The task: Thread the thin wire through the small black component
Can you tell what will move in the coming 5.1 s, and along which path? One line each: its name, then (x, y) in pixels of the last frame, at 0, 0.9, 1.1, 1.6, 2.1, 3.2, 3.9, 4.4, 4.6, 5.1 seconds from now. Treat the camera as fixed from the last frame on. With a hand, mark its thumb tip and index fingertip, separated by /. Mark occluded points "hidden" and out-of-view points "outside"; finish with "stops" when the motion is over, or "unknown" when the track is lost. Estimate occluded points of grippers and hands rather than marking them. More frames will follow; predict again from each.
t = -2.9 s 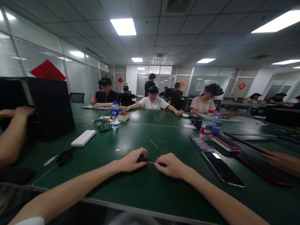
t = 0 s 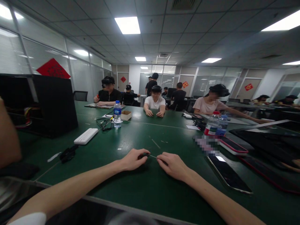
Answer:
small black component: (143, 156) (147, 159) (145, 159) (144, 163) (144, 162) (143, 161) (144, 164) (143, 160) (143, 161) (144, 163)
thin metal wire tool with black handle: (157, 158) (157, 161) (156, 162) (154, 164) stops
left hand: (147, 157)/(150, 154) (147, 160)/(151, 160) (147, 161)/(149, 160) (147, 164)/(146, 163) (146, 165)/(146, 164) (146, 164)/(146, 162) (148, 167)/(148, 164) (147, 162)/(146, 160) (147, 163)/(146, 161) (147, 168)/(147, 164)
right hand: (159, 160)/(157, 160) (160, 165)/(160, 164) (159, 165)/(159, 165) (156, 167)/(157, 167) stops

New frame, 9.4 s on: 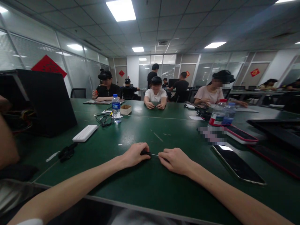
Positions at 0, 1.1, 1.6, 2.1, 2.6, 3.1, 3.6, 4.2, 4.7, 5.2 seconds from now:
small black component: (146, 153) (108, 129) (140, 146) (146, 153) (145, 153) (145, 153) (146, 153) (145, 151) (147, 156) (147, 154)
left hand: (149, 157)/(148, 153) (111, 132)/(112, 131) (141, 148)/(143, 145) (150, 156)/(151, 153) (149, 155)/(151, 153) (152, 158)/(151, 155) (152, 158)/(151, 155) (150, 157)/(149, 154) (149, 158)/(150, 154) (151, 161)/(152, 155)
right hand: (160, 158)/(161, 159) (161, 158)/(161, 161) (163, 154)/(161, 156) (162, 157)/(162, 160) (161, 156)/(163, 160) (161, 158)/(163, 161) (161, 158)/(163, 161) (161, 157)/(162, 159) (154, 162)/(152, 155) (153, 162)/(152, 157)

